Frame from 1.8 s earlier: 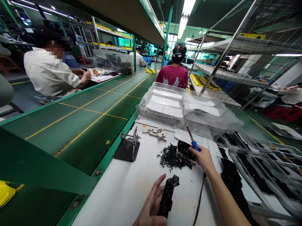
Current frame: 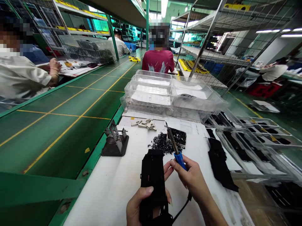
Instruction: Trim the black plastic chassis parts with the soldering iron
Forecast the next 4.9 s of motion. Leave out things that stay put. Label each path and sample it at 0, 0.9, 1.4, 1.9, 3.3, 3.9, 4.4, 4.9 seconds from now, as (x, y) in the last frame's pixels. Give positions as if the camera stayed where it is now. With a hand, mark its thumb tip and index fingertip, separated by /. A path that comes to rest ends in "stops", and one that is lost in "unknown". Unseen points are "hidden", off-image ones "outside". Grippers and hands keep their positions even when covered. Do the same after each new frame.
blue-handled soldering iron: (178, 156) (176, 154) (185, 150) (180, 153) (172, 166) (170, 157) (175, 155) (179, 155)
black plastic chassis: (154, 190) (161, 195) (163, 193) (161, 199) (157, 208) (160, 212) (162, 206) (166, 203)
left hand: (151, 185)/(163, 163) (159, 210)/(171, 186) (172, 214)/(181, 197) (166, 170)/(165, 159) (158, 175)/(160, 168) (158, 177)/(161, 170) (160, 174)/(162, 167) (164, 173)/(165, 165)
right hand: (171, 160)/(174, 167) (163, 163)/(166, 167) (170, 162)/(170, 156) (167, 162)/(168, 165) (158, 170)/(162, 174) (158, 173)/(173, 172) (163, 169)/(174, 170) (166, 168)/(177, 170)

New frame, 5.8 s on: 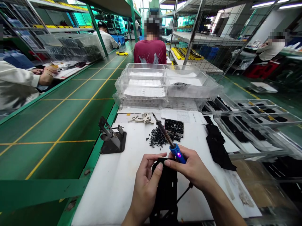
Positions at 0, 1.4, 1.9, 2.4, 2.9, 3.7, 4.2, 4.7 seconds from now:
blue-handled soldering iron: (174, 148) hidden (189, 149) (195, 165) (195, 166) (195, 160) (148, 115) (156, 119)
black plastic chassis: (165, 193) hidden hidden (148, 174) (151, 177) (139, 179) (128, 183) (126, 178)

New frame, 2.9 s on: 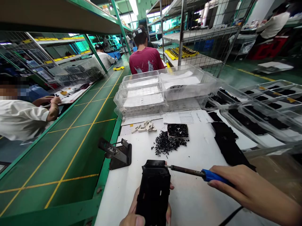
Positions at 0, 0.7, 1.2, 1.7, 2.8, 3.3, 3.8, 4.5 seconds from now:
blue-handled soldering iron: (204, 175) (202, 169) (150, 124) (156, 127) (179, 154) (185, 156) (179, 161) (179, 173)
black plastic chassis: (154, 196) (144, 197) (138, 198) (134, 195) (165, 191) (171, 194) (169, 191) (160, 191)
beige plastic insert: hidden hidden hidden (151, 134) (164, 157) (169, 158) (166, 157) hidden
left hand: (141, 220)/(161, 183) (133, 212)/(153, 178) (128, 199)/(125, 185) (136, 188)/(140, 181) (153, 171)/(165, 161) (157, 170)/(169, 156) unknown
right hand: (207, 182)/(215, 188) (205, 180)/(208, 177) (147, 128)/(152, 129) (147, 134)/(150, 130) (166, 162)/(173, 164) (171, 163)/(176, 165) (166, 164)/(176, 171) (166, 177)/(169, 179)

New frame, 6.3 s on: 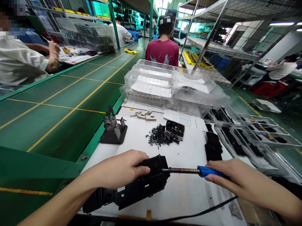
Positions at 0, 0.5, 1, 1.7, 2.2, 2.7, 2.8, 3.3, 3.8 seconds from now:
blue-handled soldering iron: (201, 171) (201, 175) (198, 174) (203, 178) (196, 172) (184, 171) (183, 170) (186, 175) (186, 172)
black plastic chassis: (132, 187) (130, 186) (127, 184) (129, 190) (126, 183) (127, 184) (125, 183) (125, 185) (127, 187)
left hand: (151, 170)/(147, 175) (150, 171)/(146, 176) (147, 170)/(135, 172) (149, 177)/(140, 180) (150, 164)/(139, 171) (151, 164)/(139, 171) (149, 164)/(137, 170) (149, 164)/(136, 171) (152, 166)/(141, 175)
right hand: (206, 173)/(213, 179) (207, 180)/(220, 185) (204, 181)/(213, 187) (209, 176)/(219, 182) (202, 180)/(211, 183) (188, 176)/(198, 181) (187, 176)/(196, 181) (190, 180)/(201, 186) (191, 179)/(201, 181)

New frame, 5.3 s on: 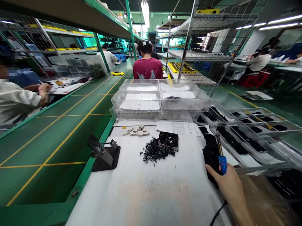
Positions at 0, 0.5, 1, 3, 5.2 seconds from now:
blue-handled soldering iron: (222, 159) (211, 155) (212, 155) (173, 164) hidden
black plastic chassis: (212, 160) (204, 161) (200, 166) outside hidden
right hand: (209, 163)/(219, 169) (202, 164)/(210, 166) (199, 164)/(207, 164) (162, 173)/(166, 173) unknown

